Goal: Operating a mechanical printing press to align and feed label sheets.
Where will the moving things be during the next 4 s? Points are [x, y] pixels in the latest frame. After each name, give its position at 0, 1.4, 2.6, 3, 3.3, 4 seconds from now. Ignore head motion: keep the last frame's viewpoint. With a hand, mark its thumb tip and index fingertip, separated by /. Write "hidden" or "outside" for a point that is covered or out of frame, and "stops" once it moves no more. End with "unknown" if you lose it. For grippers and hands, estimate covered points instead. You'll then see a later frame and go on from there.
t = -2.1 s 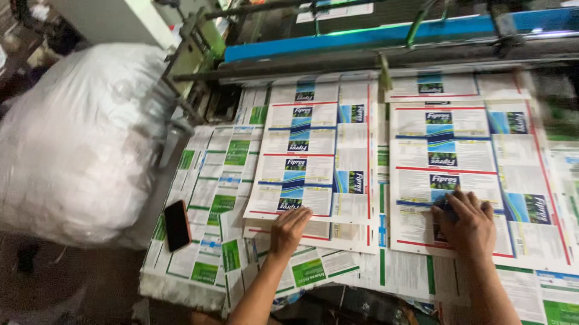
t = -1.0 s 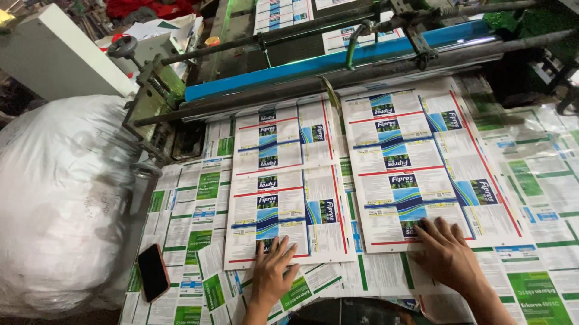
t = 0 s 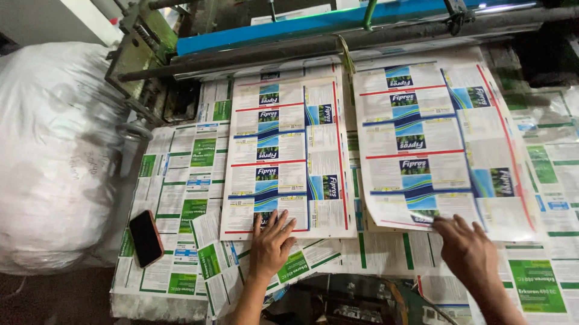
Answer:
Fipros label sheet: [287, 162] [287, 162] [279, 154] [281, 155] [279, 159] [265, 132]
Fipros label sheet: [439, 144] [433, 118] [389, 1] stops
left hand: [296, 237]/[295, 220] [291, 240]/[291, 226] [258, 211]/[266, 206] [275, 225]/[283, 220] [268, 219]/[277, 211] [272, 183]/[274, 176]
right hand: [450, 230]/[435, 223] [429, 189]/[421, 169] [423, 185]/[417, 168] [431, 177]/[424, 167] [428, 184]/[422, 170] [424, 179]/[420, 166]

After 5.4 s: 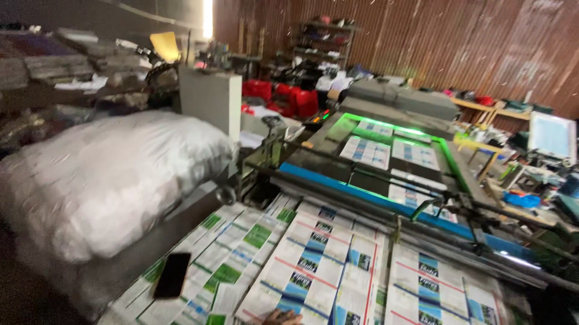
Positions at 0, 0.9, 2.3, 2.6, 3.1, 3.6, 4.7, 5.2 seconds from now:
Fipros label sheet: [317, 271] [317, 271] [334, 261] [345, 240] [341, 237] [337, 214] [383, 148] [383, 148]
Fipros label sheet: [443, 293] [463, 292] [472, 265] [420, 162] stops
right hand: [431, 300]/[424, 283] outside outside/[432, 308] outside/[445, 310] [458, 324]/[452, 318] [449, 309]/[445, 303] outside/[445, 316] outside

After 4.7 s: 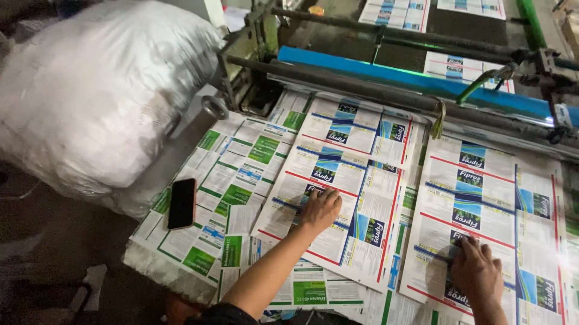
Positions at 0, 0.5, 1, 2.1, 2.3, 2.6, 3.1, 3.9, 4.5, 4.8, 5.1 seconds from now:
Fipros label sheet: [330, 208] [330, 208] [330, 208] [330, 208] [330, 208] [345, 185] [358, 181] [369, 162] [405, 151] stops
Fipros label sheet: [489, 230] [489, 230] [500, 237] [522, 222] [521, 210] [578, 82] stops
Fipros label sheet: hidden hidden hidden [510, 251] [510, 251] [510, 251] [510, 251] [510, 251] [510, 251] [510, 251] [522, 249]
left hand: [336, 207]/[337, 199] [325, 271]/[325, 247] [321, 258]/[319, 254] [316, 257]/[318, 257] [316, 257]/[317, 256] [317, 256]/[318, 255] [313, 248]/[325, 245] [314, 221]/[327, 217] [336, 240]/[334, 224] [313, 272]/[318, 243] [312, 264]/[316, 248]
right hand: [460, 252]/[463, 242] [448, 316]/[455, 286] [465, 308]/[461, 290] [467, 291]/[459, 270] [465, 275]/[457, 251] [464, 270]/[462, 246] [468, 261]/[464, 252] [464, 258]/[466, 249] [458, 266]/[465, 250] [447, 308]/[455, 279] [453, 313]/[452, 293]

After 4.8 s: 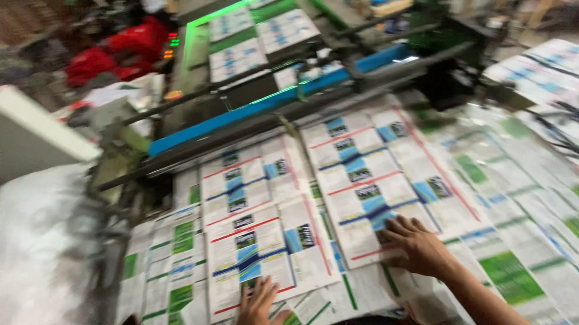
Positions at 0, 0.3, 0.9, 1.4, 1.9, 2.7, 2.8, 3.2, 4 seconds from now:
Fipros label sheet: [267, 253] [267, 253] [267, 253] [267, 253] [267, 253] [244, 213] [242, 215] [254, 219] [253, 196]
Fipros label sheet: [389, 176] [385, 185] [384, 176] [374, 173] [372, 156] [306, 78] stops
left hand: [287, 313]/[277, 284] [282, 307]/[278, 290] [276, 297]/[275, 293] [277, 299]/[276, 297] [278, 296]/[276, 299] [259, 271]/[263, 268] [259, 272]/[264, 269] [274, 289]/[282, 283] [268, 247]/[272, 240]
right hand: [390, 260]/[381, 233] [397, 261]/[386, 245] [412, 241]/[398, 238] [403, 241]/[387, 232] [389, 218]/[375, 206] [388, 211]/[382, 210] [388, 210]/[383, 210] [389, 206]/[385, 204] [384, 206]/[381, 202]

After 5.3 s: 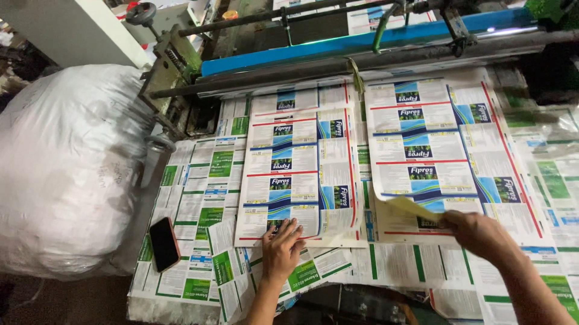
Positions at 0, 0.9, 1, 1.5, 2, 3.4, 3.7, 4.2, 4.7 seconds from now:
Fipros label sheet: [300, 179] [300, 179] [300, 179] [300, 179] [300, 179] [300, 144] [297, 136] [304, 30] [304, 30]
Fipros label sheet: [443, 155] [441, 139] [438, 128] [391, 16] stops
Fipros label sheet: hidden [511, 197] [511, 197] [511, 197] [511, 197] [511, 197] [511, 197] [511, 197] [489, 159]
left hand: [305, 240]/[301, 228] [303, 246]/[300, 239] [303, 245]/[301, 240] [305, 245]/[302, 239] [306, 243]/[302, 238] [291, 204]/[299, 197] [292, 190]/[297, 183] [303, 238]/[301, 223] [303, 240]/[301, 226]
right hand: [445, 227]/[436, 225] [440, 214]/[426, 198] [434, 204]/[421, 187] [432, 191]/[422, 176] [432, 191]/[424, 176] [431, 188]/[423, 176] [427, 190]/[421, 176] [426, 211]/[425, 194] [434, 239]/[429, 223]

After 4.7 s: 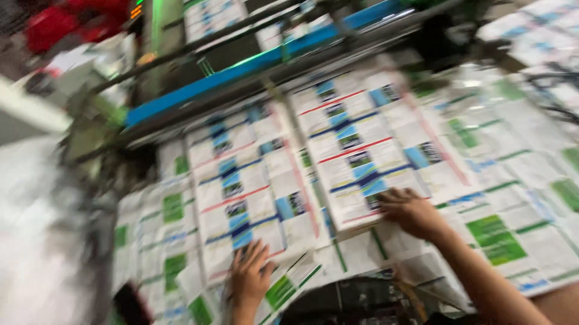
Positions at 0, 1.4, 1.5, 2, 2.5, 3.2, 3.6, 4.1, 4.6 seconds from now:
Fipros label sheet: [253, 203] [253, 203] [253, 203] [218, 198] [224, 201] [231, 169] [234, 154] stops
Fipros label sheet: [375, 149] [352, 123] [350, 116] [288, 30] stops
Fipros label sheet: hidden [376, 189] [376, 189] [376, 189] [376, 189] [376, 189] [376, 189] [375, 150] [375, 145]
left hand: [272, 261]/[267, 247] [270, 260]/[270, 255] [269, 260]/[270, 255] [265, 247]/[262, 250] [262, 254]/[269, 249] [249, 218]/[257, 208] [277, 264]/[270, 248] [271, 269]/[270, 257] [276, 264]/[271, 255]
right hand: [387, 220]/[379, 207] [377, 186]/[364, 176] [373, 180]/[361, 170] [367, 170]/[367, 166] [369, 172]/[371, 169] [367, 170]/[369, 168] [374, 208]/[367, 185] [385, 207]/[379, 205] [392, 218]/[372, 207]

